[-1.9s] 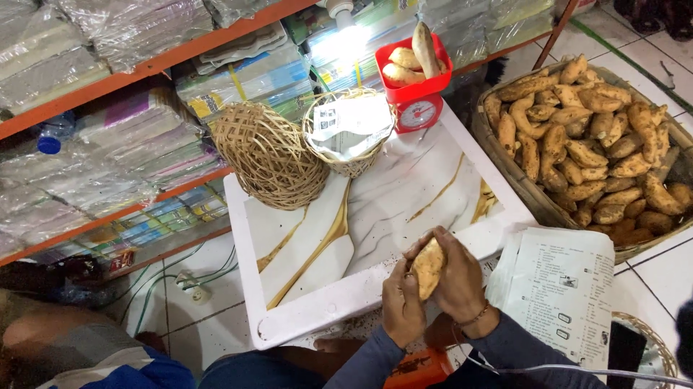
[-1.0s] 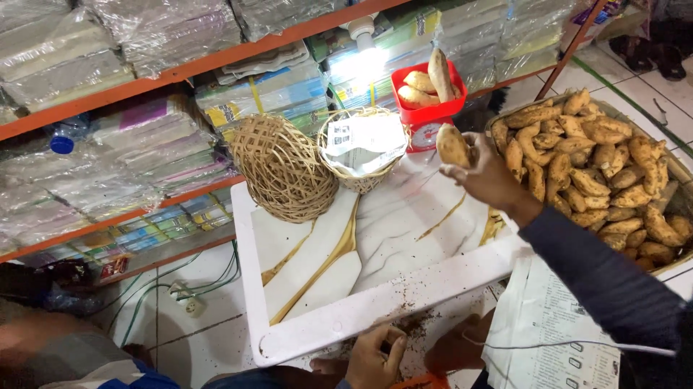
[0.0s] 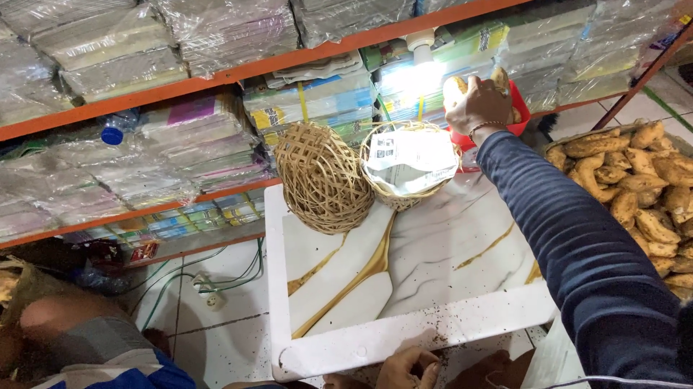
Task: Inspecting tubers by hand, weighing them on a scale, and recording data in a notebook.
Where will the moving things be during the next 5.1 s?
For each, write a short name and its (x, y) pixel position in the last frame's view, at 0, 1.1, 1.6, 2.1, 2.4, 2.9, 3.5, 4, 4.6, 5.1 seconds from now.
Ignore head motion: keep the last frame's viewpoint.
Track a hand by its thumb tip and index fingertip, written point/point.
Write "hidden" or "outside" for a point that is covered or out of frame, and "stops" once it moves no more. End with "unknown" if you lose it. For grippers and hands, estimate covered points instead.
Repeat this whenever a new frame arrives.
plump dirt-speckled sweet potato: hidden hidden hidden hidden outside (620, 330) (559, 338) (525, 349) (546, 355) (530, 346)
left hand: (439, 365)/(439, 366) (415, 346)/(405, 329) (417, 351)/(409, 334) (423, 354)/(415, 334) (450, 360)/(439, 330) (617, 379)/(588, 314) (558, 372)/(536, 315) (513, 365)/(507, 316) (512, 324)/(543, 344) (497, 311)/(524, 353)
right hand: (450, 104)/(471, 84) outside outside (674, 288)/(692, 297) outside (646, 359)/(607, 301) (579, 322)/(553, 305) (558, 310)/(531, 325) (540, 339)/(533, 308) (534, 333)/(538, 321)

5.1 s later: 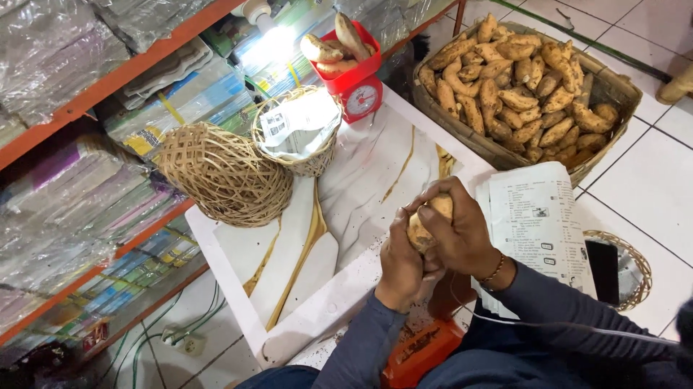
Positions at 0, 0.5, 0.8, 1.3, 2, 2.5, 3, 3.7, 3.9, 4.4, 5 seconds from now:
plump dirt-speckled sweet potato: (429, 220) (424, 226) (423, 224) (413, 216) (417, 231) (411, 214) (387, 213) (384, 225) (387, 225) (400, 231) (397, 229)
left hand: (399, 208)/(433, 229) (400, 209)/(431, 230) (399, 212)/(433, 224) (390, 215)/(412, 195) (394, 216)/(419, 213) (414, 226)/(403, 203) (369, 211)/(362, 185) (351, 202)/(391, 206) (383, 206)/(389, 204) (372, 206)/(390, 211) (367, 209)/(390, 220)
right hand: (421, 207)/(423, 197) (431, 175)/(411, 200) (434, 184)/(414, 200) (413, 212)/(397, 191) (414, 187)/(405, 205) (408, 195)/(398, 180) (394, 233)/(394, 195) (391, 240)/(387, 205) (395, 249)/(388, 209) (400, 259)/(398, 217) (402, 246)/(387, 200)

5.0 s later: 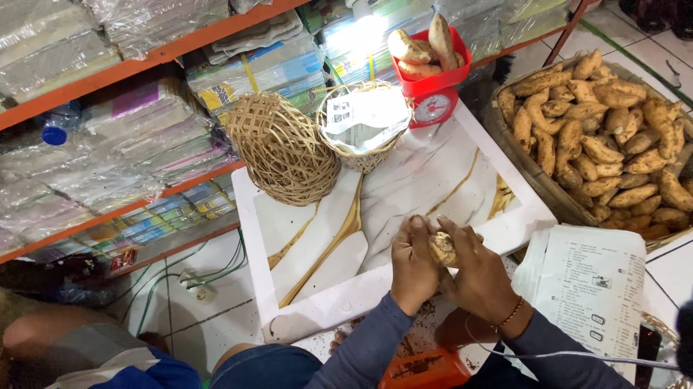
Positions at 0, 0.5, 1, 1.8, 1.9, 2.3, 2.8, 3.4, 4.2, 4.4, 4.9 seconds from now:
plump dirt-speckled sweet potato: (443, 249) (472, 140) (441, 31) (429, 26) (426, 26) (423, 35) (428, 37) (425, 43) (428, 56) stops
left hand: (419, 220)/(438, 237) (436, 258)/(421, 224) (416, 172)/(408, 156) (424, 61)/(427, 53) (422, 60)/(423, 58) (423, 62)/(409, 36) (417, 73)/(405, 43) (410, 77)/(404, 47) (409, 81)/(417, 67) (422, 206)/(404, 175) (423, 304)/(418, 286)
right hand: (441, 266)/(440, 217) (461, 151)/(475, 128) (439, 27)/(453, 22) (421, 29)/(442, 19) (417, 29)/(439, 20) (419, 23)/(433, 28) (427, 43)/(432, 33) (431, 48)/(430, 33) (498, 46)/(480, 36) (575, 116)/(594, 84) (669, 197)/outside

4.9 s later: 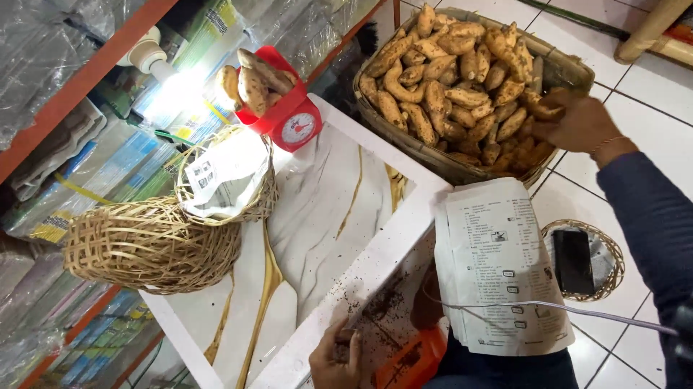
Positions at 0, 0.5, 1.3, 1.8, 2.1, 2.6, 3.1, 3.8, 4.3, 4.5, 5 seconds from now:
tapered tan sweet potato: hidden hidden (464, 168) (358, 271) (355, 297) (342, 337) (329, 294) (340, 311) (327, 289) (314, 296) (314, 287)
left hand: (358, 336)/(349, 318) (387, 336)/(385, 317) (392, 301)/(379, 267) (371, 309)/(335, 261) (377, 310)/(358, 297) (373, 364)/(365, 369) (352, 301)/(331, 295) (373, 335)/(359, 304) (302, 289)/(339, 291) (328, 309)/(315, 288) (309, 287)/(329, 271)
right hand: (525, 129)/(542, 101) (468, 162)/(483, 154) (472, 184)/(459, 173) (343, 293)/(335, 242) (342, 259)/(344, 281) (321, 335)/(323, 328) (280, 314)/(298, 312) (314, 279)/(317, 283) (306, 254)/(316, 256) (297, 246)/(307, 262) (303, 249)/(304, 272)

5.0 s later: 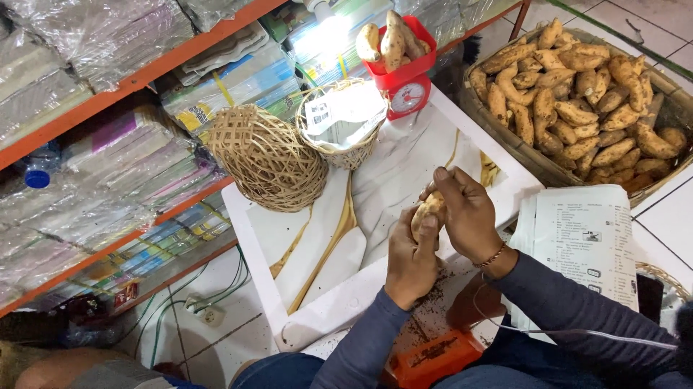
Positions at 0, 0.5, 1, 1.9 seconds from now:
tapered tan sweet potato: (429, 213) (423, 228) (427, 220) (437, 215)
left hand: (427, 210)/(434, 211) (401, 217)/(421, 222) (419, 208)/(432, 225) (439, 234)/(448, 218)
right hand: (437, 171)/(428, 194) (423, 199)/(424, 225) (423, 175)/(418, 212) (438, 164)/(432, 189)

